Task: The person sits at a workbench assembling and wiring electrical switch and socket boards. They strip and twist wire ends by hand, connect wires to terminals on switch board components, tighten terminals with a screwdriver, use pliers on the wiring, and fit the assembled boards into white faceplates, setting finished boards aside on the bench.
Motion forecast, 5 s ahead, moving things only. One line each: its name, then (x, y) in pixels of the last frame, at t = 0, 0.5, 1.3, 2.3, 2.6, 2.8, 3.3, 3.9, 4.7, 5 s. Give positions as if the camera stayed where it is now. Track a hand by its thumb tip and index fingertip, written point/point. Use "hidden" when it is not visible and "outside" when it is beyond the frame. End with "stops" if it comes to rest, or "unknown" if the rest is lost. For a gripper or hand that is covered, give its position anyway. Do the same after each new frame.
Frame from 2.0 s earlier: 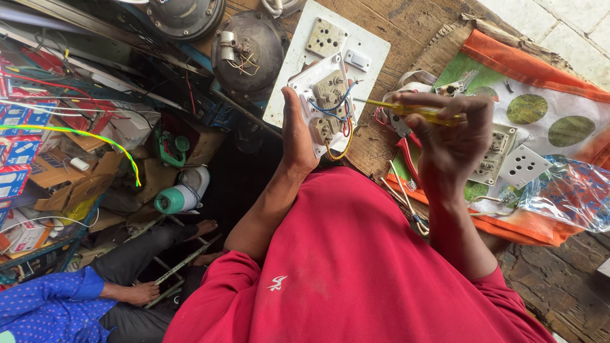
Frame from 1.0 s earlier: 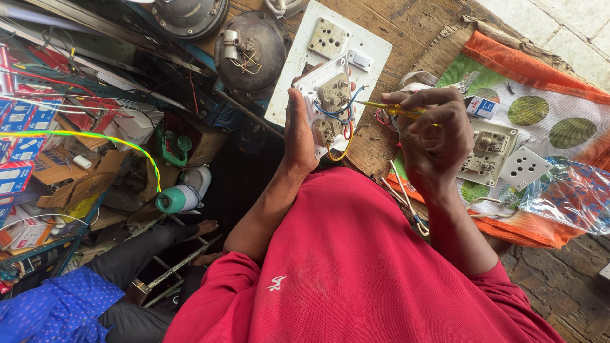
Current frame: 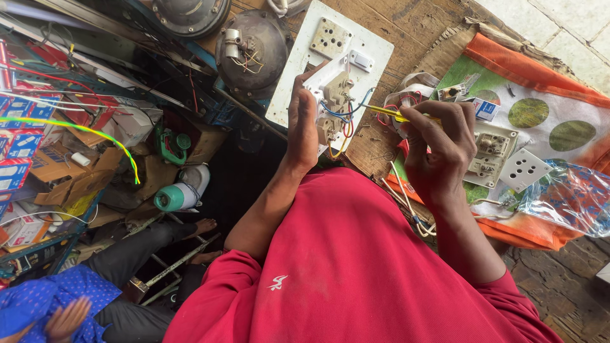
white switch-socket module with red indicator: (330, 105) (335, 101) (343, 93) (348, 96) (350, 96) (351, 96) (352, 98) (355, 98) (347, 109) (346, 116)
yellow screwdriver: hidden hidden (402, 125) (401, 119) (407, 119) (396, 118) (391, 117) (397, 110) (407, 86) (418, 92)
left hand: (302, 94)/(325, 70) (310, 101)/(330, 72) (330, 114)/(339, 72) (334, 111)/(345, 77) (337, 113)/(347, 78) (337, 113)/(348, 76) (342, 114)/(351, 77) (342, 120)/(351, 79) (319, 81)/(355, 72) (313, 77)/(361, 79)
right hand: (404, 121)/(403, 110) (402, 117)/(397, 108) (381, 136)/(400, 117) (389, 134)/(388, 123) (396, 139)/(381, 116) (383, 137)/(381, 126) (385, 132)/(373, 139) (382, 134)/(382, 141) (382, 131)/(379, 127) (375, 124)/(374, 99)

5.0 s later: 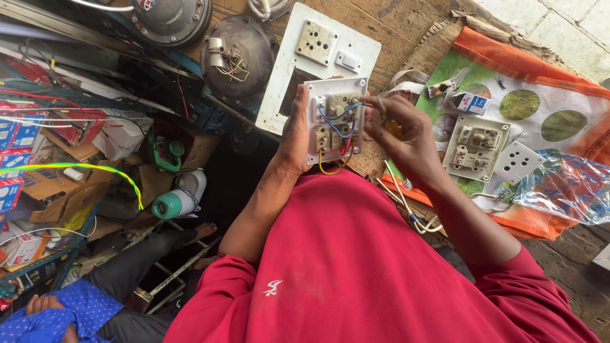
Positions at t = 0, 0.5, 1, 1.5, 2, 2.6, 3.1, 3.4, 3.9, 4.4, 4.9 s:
white switch-socket module with red indicator: (335, 119) (325, 117) (322, 109) (328, 115) (328, 117) (327, 117) (328, 116) (314, 109) (329, 114) (337, 123) (337, 130)
yellow screwdriver: (389, 122) (408, 106) (403, 119) stops
red-handled pliers: (408, 173) (408, 173) (406, 140) (398, 131) (394, 126) (389, 126) (391, 126) (406, 124) (392, 133) (405, 149) (405, 149)
left hand: (298, 83)/(348, 81) (286, 84)/(335, 76) (284, 70)/(339, 70) (294, 70)/(348, 73) (293, 74)/(334, 70) (293, 72)/(333, 68) (292, 72)/(336, 71) (277, 68)/(333, 71) (296, 79)/(349, 79) (310, 87)/(347, 88) (309, 83)/(360, 99)
right hand: (365, 127)/(362, 101) (422, 132)/(421, 93) (405, 152)/(410, 151) (417, 157)/(404, 140) (409, 153)/(396, 129) (411, 154)/(393, 130) (397, 136)/(405, 123) (414, 141)/(420, 139) (378, 149)/(386, 129) (343, 129)/(358, 126) (372, 121)/(364, 106)

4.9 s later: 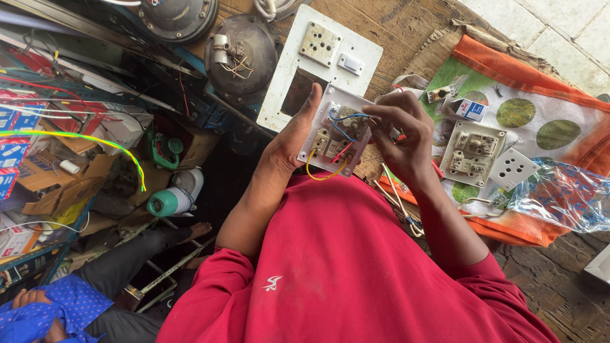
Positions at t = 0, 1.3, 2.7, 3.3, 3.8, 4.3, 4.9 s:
white switch-socket module with red indicator: (337, 131) (339, 101) (331, 116) (328, 122) (357, 121) (327, 114) (316, 104)
left hand: (312, 83)/(360, 101) (327, 124)/(332, 81) (294, 77)/(353, 84) (291, 95)/(313, 77) (326, 126)/(330, 101) (311, 131)/(316, 143) (271, 114)/(251, 100)
right hand: (372, 123)/(365, 108) (344, 132)/(337, 116) (337, 147)/(357, 129) (328, 181)/(344, 143) (336, 145)/(400, 86) (311, 176)/(324, 96) (312, 141)/(309, 81)

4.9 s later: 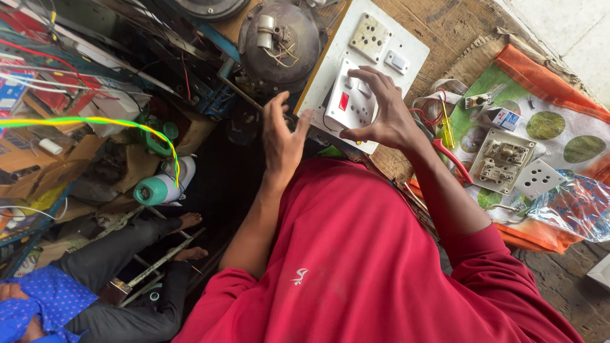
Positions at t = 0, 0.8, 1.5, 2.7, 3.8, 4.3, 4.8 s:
white switch-socket module with red indicator: (353, 100) (369, 101) (366, 100) (347, 95) (344, 98) (349, 102) (355, 103)
large white switchboard box: (364, 74) (364, 74) (364, 74) (365, 78) (367, 82) (371, 88) (382, 84)
left hand: (310, 108)/(288, 90) (349, 93)/(339, 77) (306, 80)/(305, 71) (328, 112)/(308, 89) (299, 70)/(293, 98) (311, 72)/(295, 98) (331, 77)/(322, 81)
right hand: (348, 138)/(351, 75) (360, 149)/(374, 78) (351, 140)/(369, 82) (401, 87)/(436, 60) (422, 92)/(442, 70) (368, 132)/(399, 90) (337, 137)/(363, 70)

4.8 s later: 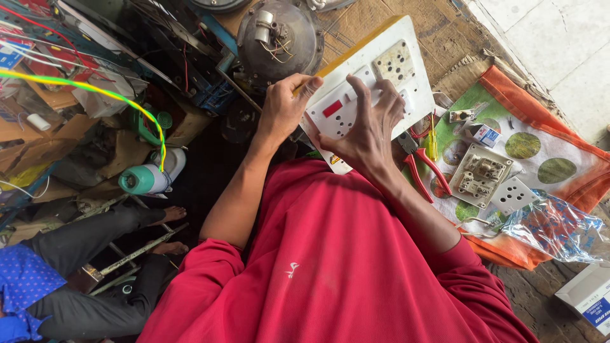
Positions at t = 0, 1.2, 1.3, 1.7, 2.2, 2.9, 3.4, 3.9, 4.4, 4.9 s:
white switch-socket module with red indicator: (343, 107) (354, 107) (353, 110) (347, 108) (341, 101) (354, 93) (402, 136) (373, 93) (362, 81) (358, 80)
large white switchboard box: (370, 91) (361, 95) (359, 95) (361, 93) (361, 92) (379, 76) (395, 111) (353, 91) (340, 75) (340, 80)
left hand: (321, 78)/(314, 83) (313, 74)/(299, 94) (310, 76)/(300, 96) (309, 74)/(297, 94) (320, 88)/(311, 88) (317, 101)/(318, 90) (304, 171)/(314, 169) (302, 81)/(299, 66) (290, 78)/(276, 80) (281, 98)/(259, 89)
right hand: (323, 138)/(353, 75) (365, 151)/(351, 112) (327, 153)/(358, 100) (328, 134)/(360, 81) (320, 144)/(337, 95) (420, 87)/(408, 87) (404, 88)/(405, 51) (340, 57)/(331, 26) (439, 159)/(431, 162) (382, 133)/(396, 126)

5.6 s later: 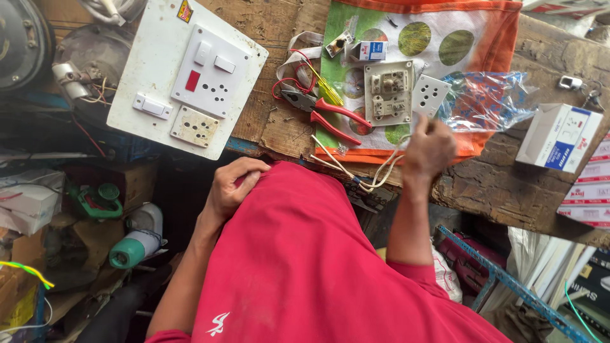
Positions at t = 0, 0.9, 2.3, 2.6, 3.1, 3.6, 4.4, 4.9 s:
yellow screwdriver: (325, 86) (325, 86) hidden (338, 70) (324, 95) (309, 121) (307, 135) (301, 136)
small clear plastic screw packet: hidden (286, 113) (260, 96) (246, 97) (274, 43) stops
small metal screws: hidden hidden hidden hidden (264, 98) (282, 101) (276, 111) (284, 108)
left hand: (256, 170)/(262, 165) (286, 114)/(289, 107) (257, 110)/(255, 96) (245, 95)/(245, 87) (260, 91)/(265, 90) (277, 101)/(280, 98) (282, 108)/(280, 106) (272, 107)/(272, 108)
right hand: (422, 115)/(423, 124) (314, 98)/(313, 87) (330, 43)/(333, 12) (337, 51)/(333, 32) (266, 92)/(272, 94) (282, 96)/(282, 97) (283, 109)/(279, 107) (295, 96)/(288, 98)

